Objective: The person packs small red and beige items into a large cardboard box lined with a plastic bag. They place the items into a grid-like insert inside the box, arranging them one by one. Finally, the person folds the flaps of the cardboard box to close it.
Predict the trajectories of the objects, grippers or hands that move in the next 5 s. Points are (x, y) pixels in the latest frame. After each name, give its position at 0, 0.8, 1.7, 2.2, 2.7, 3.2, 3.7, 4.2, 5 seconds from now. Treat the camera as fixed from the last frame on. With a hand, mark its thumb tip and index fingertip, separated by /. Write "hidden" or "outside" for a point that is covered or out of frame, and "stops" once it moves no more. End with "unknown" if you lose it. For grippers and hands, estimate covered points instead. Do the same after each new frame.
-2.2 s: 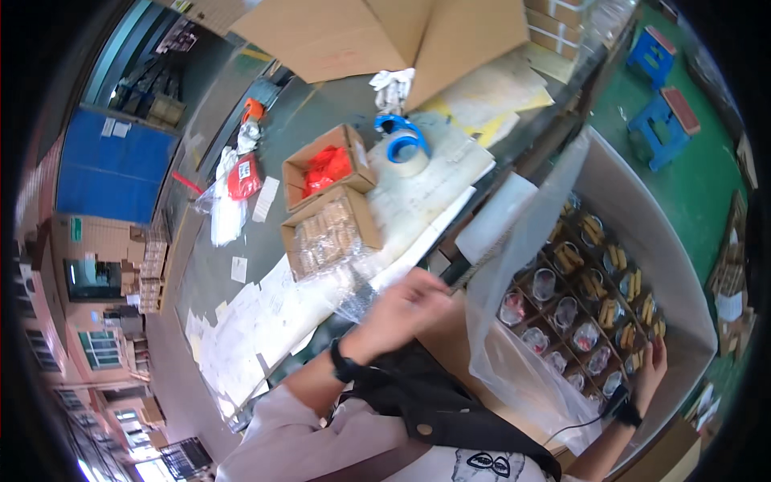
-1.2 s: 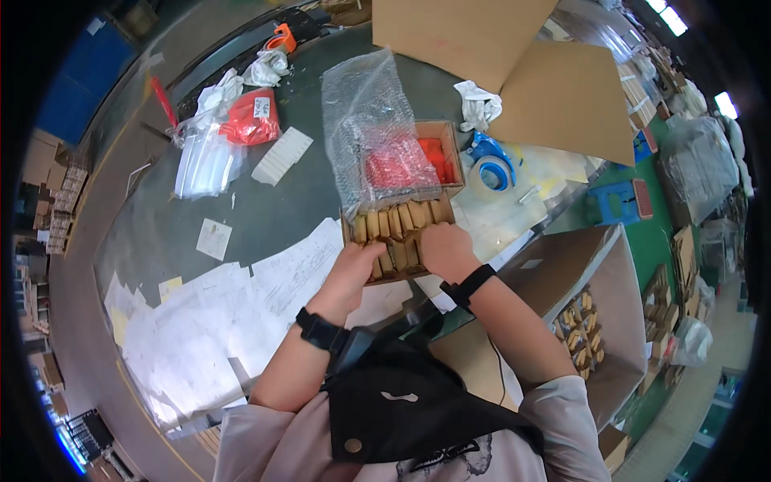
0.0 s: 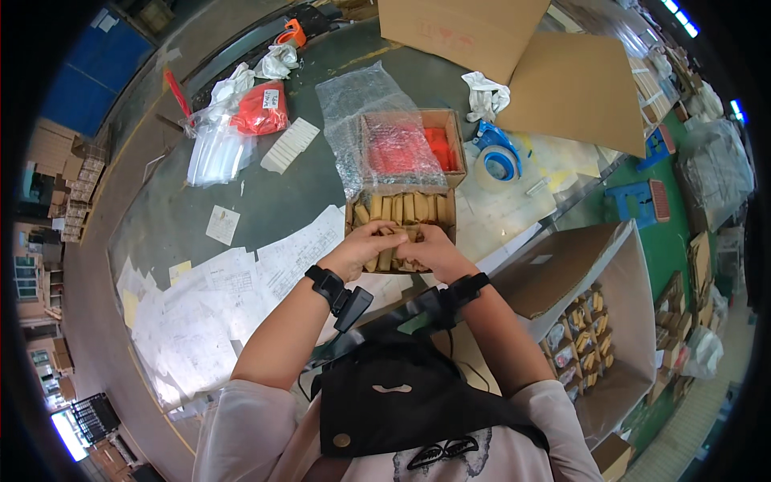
bunch of beige packets: (393, 247) (528, 329) (573, 388) (553, 386) (553, 385) (542, 365) (555, 332) hidden hidden
left hand: (402, 234)/(395, 226) (514, 288)/(527, 276) (573, 385)/(574, 374) (557, 378)/(558, 367) (552, 390)/(557, 375) (547, 353)/(546, 349) (561, 348)/(555, 345) (366, 217)/(357, 220) (399, 214)/(378, 199)
right hand: (398, 246)/(397, 238) (566, 364)/(568, 338) (575, 386)/(571, 381) (560, 381)/(570, 370) (545, 396)/(549, 377) (551, 355)/(565, 354) (546, 341)/(553, 334) (565, 306)/(547, 299) (414, 213)/(438, 198)

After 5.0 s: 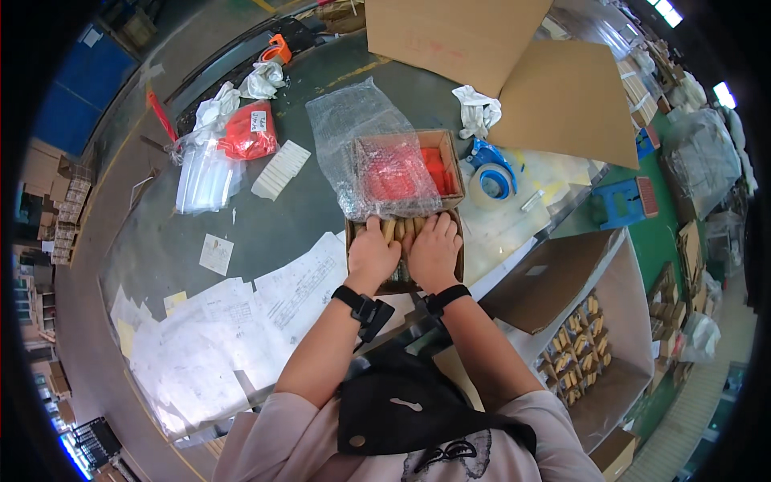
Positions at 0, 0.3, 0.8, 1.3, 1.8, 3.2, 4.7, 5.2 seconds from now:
bubble wrap sheet: (400, 275) (400, 275) (383, 197) (370, 173) (380, 182) (400, 240) stops
bunch of beige packets: (402, 229) (402, 229) (398, 250) (388, 236) (358, 252) (558, 380) (527, 347) (531, 362)
left hand: (395, 239)/(373, 225) (399, 238)/(377, 219) (403, 249)/(405, 233) (368, 251)/(363, 217) (364, 249)/(363, 234) (559, 373)/(564, 376) (534, 344)/(531, 322) (538, 363)/(539, 351)
right hand: (410, 238)/(433, 221) (409, 239)/(433, 214) (405, 252)/(408, 226) (400, 244)/(405, 207) (363, 257)/(377, 220) (592, 372)/(601, 358) (522, 296)/(534, 284) (529, 371)/(515, 362)

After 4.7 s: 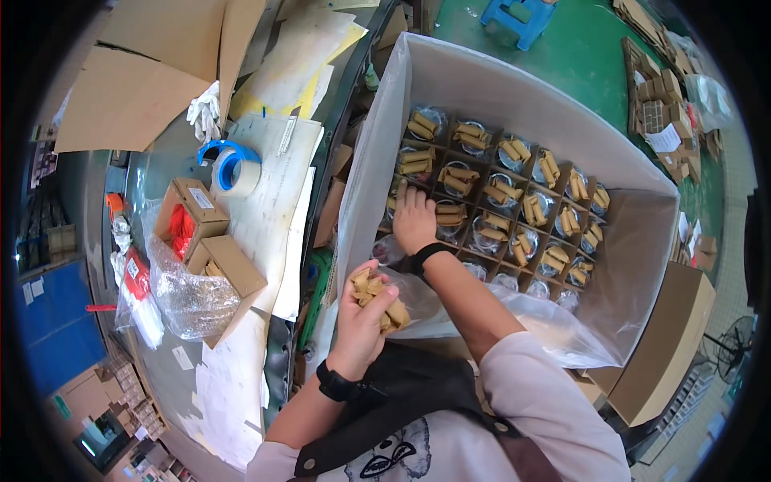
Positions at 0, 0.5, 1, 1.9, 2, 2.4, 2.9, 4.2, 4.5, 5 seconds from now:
bubble wrap sheet: (145, 229) (145, 229) (145, 229) (145, 229) (145, 229) (157, 261) (316, 338) (296, 338) stops
bubble wrap sheet: (193, 299) (193, 299) (193, 299) (193, 299) (193, 299) (168, 288) (303, 332) hidden hidden hidden
bunch of beige packets: (378, 301) (413, 309) (378, 315) (423, 246) (424, 259) hidden hidden hidden hidden hidden
bunch of beige packets: hidden hidden hidden hidden hidden hidden (209, 287) (223, 264) stops
left hand: (391, 291)/(374, 262) (421, 307)/(422, 285) (380, 294)/(382, 296) (363, 348)/(378, 337) (292, 349)/(304, 349) (150, 308)/(153, 292) (238, 377)/(243, 361) (230, 275)/(215, 280) (227, 272)/(211, 281) (229, 279)/(212, 278)
right hand: (402, 211)/(408, 187) (412, 324)/(405, 312) (383, 254)/(390, 238) (426, 257)/(425, 251) (433, 271)/(426, 252) (263, 286)/(258, 259) (364, 373)/(360, 362) (229, 269)/(233, 247) (225, 270)/(230, 247) (223, 273)/(225, 261)

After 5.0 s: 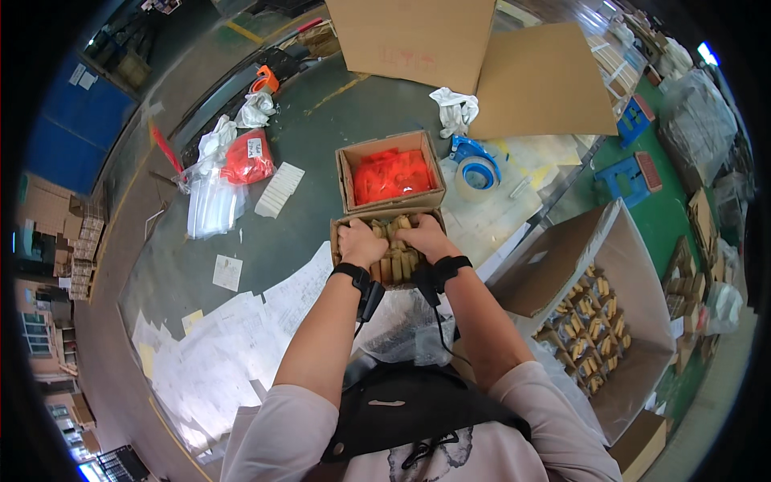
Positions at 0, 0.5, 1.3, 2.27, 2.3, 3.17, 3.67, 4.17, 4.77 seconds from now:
bunch of beige packets: (390, 229) (386, 236) (369, 250) (513, 361) (517, 368) (546, 389) (546, 383) (556, 397) (528, 413)
large plastic liner bag: (596, 328) (596, 328) (596, 328) (596, 328) (596, 328) (596, 328) (596, 328) (596, 328) (574, 331)
left hand: (384, 242)/(355, 227) (386, 248)/(362, 227) (368, 250)/(362, 230) (499, 317)/(526, 330) (506, 324)/(532, 338) (548, 360)/(552, 366) (547, 357)/(553, 361) (554, 403)/(559, 385) (520, 414)/(532, 407)
right hand: (396, 235)/(396, 226) (392, 238)/(388, 229) (368, 234)/(372, 221) (575, 364)/(589, 337) (588, 364)/(601, 342) (546, 345)/(553, 341) (541, 352)/(553, 345) (556, 398)/(549, 388) (563, 370)/(573, 370)

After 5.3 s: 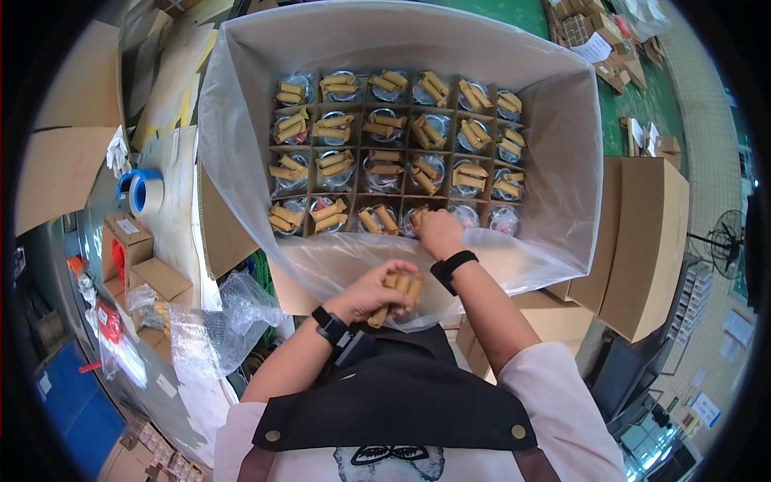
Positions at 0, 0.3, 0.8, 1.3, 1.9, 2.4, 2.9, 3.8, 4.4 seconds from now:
bunch of beige packets: (398, 295) (419, 249) (515, 183) (462, 222) (438, 250) (493, 221) (502, 224) hidden hidden
large plastic liner bag: (398, 159) (398, 159) (398, 160) (397, 160) (397, 160) (397, 160) (396, 161) (416, 148) (407, 132)
left hand: (408, 304)/(415, 273) (428, 273)/(417, 230) (456, 247)/(461, 229) (448, 274)/(451, 266) (415, 215)/(450, 224) (437, 317)/(437, 287) (321, 278)/(307, 284) (285, 175)/(296, 180) (295, 148)/(271, 133)
right hand: (415, 227)/(428, 229) (422, 247)/(410, 248) (494, 191)/(495, 185) (460, 227)/(465, 219) (427, 256)/(439, 238) (495, 221)/(500, 217) (468, 278)/(472, 290) (587, 251)/(579, 255) (520, 123)/(525, 122)

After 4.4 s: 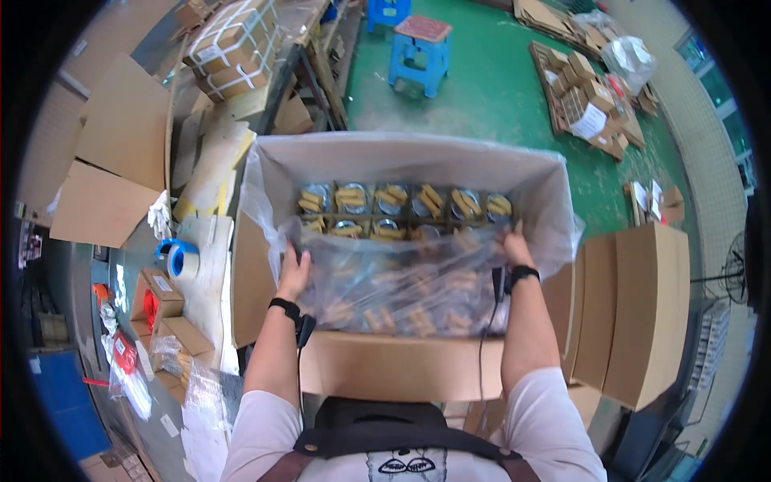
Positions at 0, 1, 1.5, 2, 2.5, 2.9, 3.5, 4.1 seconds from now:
large plastic liner bag: (407, 241) (393, 236) (403, 266) (396, 267) (375, 269) (354, 262) (367, 269) (379, 276)
flat cardboard sheet: (171, 127) (171, 127) (171, 127) (171, 127) (171, 127) (151, 137) (204, 328) (409, 173)
left hand: (312, 252)/(292, 237) (265, 147)/(252, 160) (307, 325)/(303, 321) (397, 337)/(400, 313) (229, 234)/(211, 228) (170, 180)/(157, 169) (85, 323)/(88, 285) (333, 290)/(332, 286)
right hand: (505, 226)/(511, 222) (534, 147)/(550, 166) (467, 326)/(470, 324) (428, 328)/(437, 306) (423, 317)/(432, 292) (431, 370)/(436, 358) (505, 333)/(497, 307) (622, 392)/(630, 363)

